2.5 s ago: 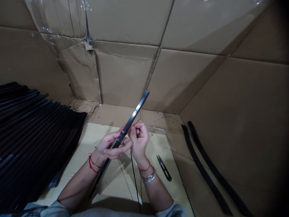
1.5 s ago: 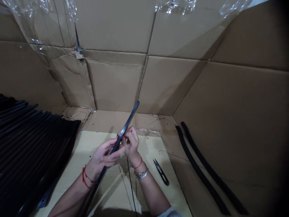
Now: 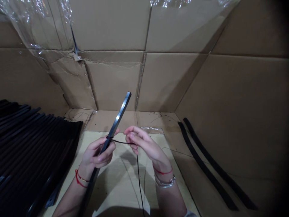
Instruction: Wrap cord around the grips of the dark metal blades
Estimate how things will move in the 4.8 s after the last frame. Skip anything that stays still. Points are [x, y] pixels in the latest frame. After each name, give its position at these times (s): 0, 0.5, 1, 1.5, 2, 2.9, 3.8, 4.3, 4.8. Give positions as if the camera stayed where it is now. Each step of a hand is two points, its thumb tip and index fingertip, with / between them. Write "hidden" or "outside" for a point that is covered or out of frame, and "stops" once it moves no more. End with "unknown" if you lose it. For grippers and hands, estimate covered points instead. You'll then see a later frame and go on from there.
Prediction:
curved dark metal blade: [104, 149] [110, 153] [121, 156] [137, 167] [117, 161] [104, 134] [108, 137] [111, 138] [108, 142]
thin dark cord: [138, 160] [132, 171] [138, 167] [140, 148] [153, 155] [128, 166] [115, 169] [130, 174] [131, 176]
left hand: [108, 139]/[117, 134] [109, 146]/[122, 134] [124, 146]/[126, 157] [139, 157]/[143, 166] [134, 153]/[134, 158] [110, 127]/[110, 132] [114, 130]/[115, 134] [114, 132]/[115, 138] [118, 136]/[115, 139]
right hand: [127, 134]/[125, 135] [116, 149]/[121, 152] [117, 138]/[124, 138] [122, 135]/[130, 133] [160, 139]/[164, 140] [127, 167]/[146, 178] [121, 129]/[122, 120] [113, 134]/[115, 144] [114, 133]/[116, 141]

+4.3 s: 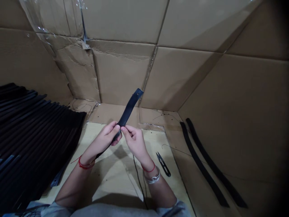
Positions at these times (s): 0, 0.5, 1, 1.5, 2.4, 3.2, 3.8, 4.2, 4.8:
curved dark metal blade: [117, 130] [114, 133] [121, 131] [122, 131] [124, 139] [125, 137] [127, 138] [133, 139] [121, 142]
thin dark cord: [135, 164] [135, 167] [137, 168] [137, 166] [143, 167] [141, 170] [140, 175] [141, 166] [139, 170]
left hand: [121, 125]/[121, 130] [124, 128]/[120, 131] [126, 132]/[126, 133] [121, 131]/[122, 133] [124, 125]/[132, 139] [127, 131]/[125, 131] [127, 138]/[131, 141] [125, 137]/[126, 132] [130, 134]/[129, 136]
right hand: [120, 126]/[121, 135] [121, 126]/[122, 134] [128, 125]/[130, 134] [128, 128]/[129, 131] [129, 125]/[132, 128] [129, 124]/[132, 136] [129, 126]/[129, 137] [139, 124]/[136, 135] [130, 127]/[129, 137]

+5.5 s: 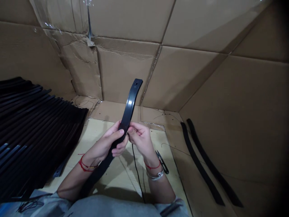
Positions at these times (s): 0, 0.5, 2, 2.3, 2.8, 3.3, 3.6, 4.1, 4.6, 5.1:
curved dark metal blade: [121, 136] [125, 130] [124, 133] [127, 138] [125, 128] [126, 133] [124, 131] [125, 142] [122, 130] [124, 130]
thin dark cord: [135, 163] [139, 165] [142, 162] [139, 162] [138, 163] [139, 161] [139, 162] [136, 164] [136, 163] [139, 164]
left hand: [126, 130]/[128, 127] [129, 130]/[129, 124] [128, 126]/[131, 131] [127, 129]/[131, 141] [127, 129]/[128, 135] [127, 127]/[133, 137] [128, 128]/[130, 135] [127, 130]/[129, 150] [124, 125]/[127, 131] [130, 129]/[130, 130]
right hand: [128, 127]/[121, 123] [130, 122]/[127, 122] [134, 121]/[132, 123] [136, 125]/[125, 124] [131, 122]/[128, 127] [132, 125]/[129, 120] [131, 124]/[131, 124] [132, 128]/[126, 127] [132, 124]/[128, 123] [129, 123]/[127, 122]

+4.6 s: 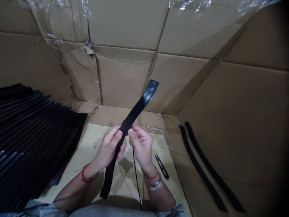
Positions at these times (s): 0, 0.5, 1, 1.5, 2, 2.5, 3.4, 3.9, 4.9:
curved dark metal blade: [121, 135] [123, 134] [123, 143] [124, 132] [123, 140] [119, 132] [127, 141] [128, 141] [124, 145]
thin dark cord: [135, 168] [138, 169] [138, 167] [140, 166] [139, 169] [140, 169] [142, 170] [145, 174] [143, 177]
left hand: [122, 130]/[125, 136] [128, 134]/[129, 135] [122, 133]/[127, 144] [126, 131]/[127, 138] [125, 132]/[128, 141] [120, 128]/[123, 133] [131, 139]/[136, 141] [122, 137]/[127, 155] [121, 132]/[120, 153]
right hand: [130, 129]/[127, 128] [127, 128]/[125, 126] [129, 131]/[124, 127] [131, 126]/[129, 130] [132, 131]/[127, 126] [130, 127]/[127, 125] [133, 129]/[128, 127] [133, 138]/[128, 145] [128, 140]/[124, 141]

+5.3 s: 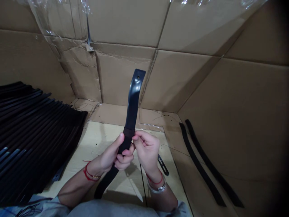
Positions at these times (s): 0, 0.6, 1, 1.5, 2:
curved dark metal blade: [126, 142] [125, 143] [126, 135] [124, 135] [122, 132]
thin dark cord: [142, 175] [139, 169] [142, 166] [140, 169] [143, 181]
left hand: [123, 131]/[124, 153] [123, 128]/[123, 159] [128, 130]/[126, 144] [129, 134]/[126, 126] [126, 135]/[123, 132]
right hand: [131, 131]/[130, 138] [131, 133]/[128, 141] [131, 130]/[124, 127] [130, 128]/[123, 128] [132, 129]/[125, 135]

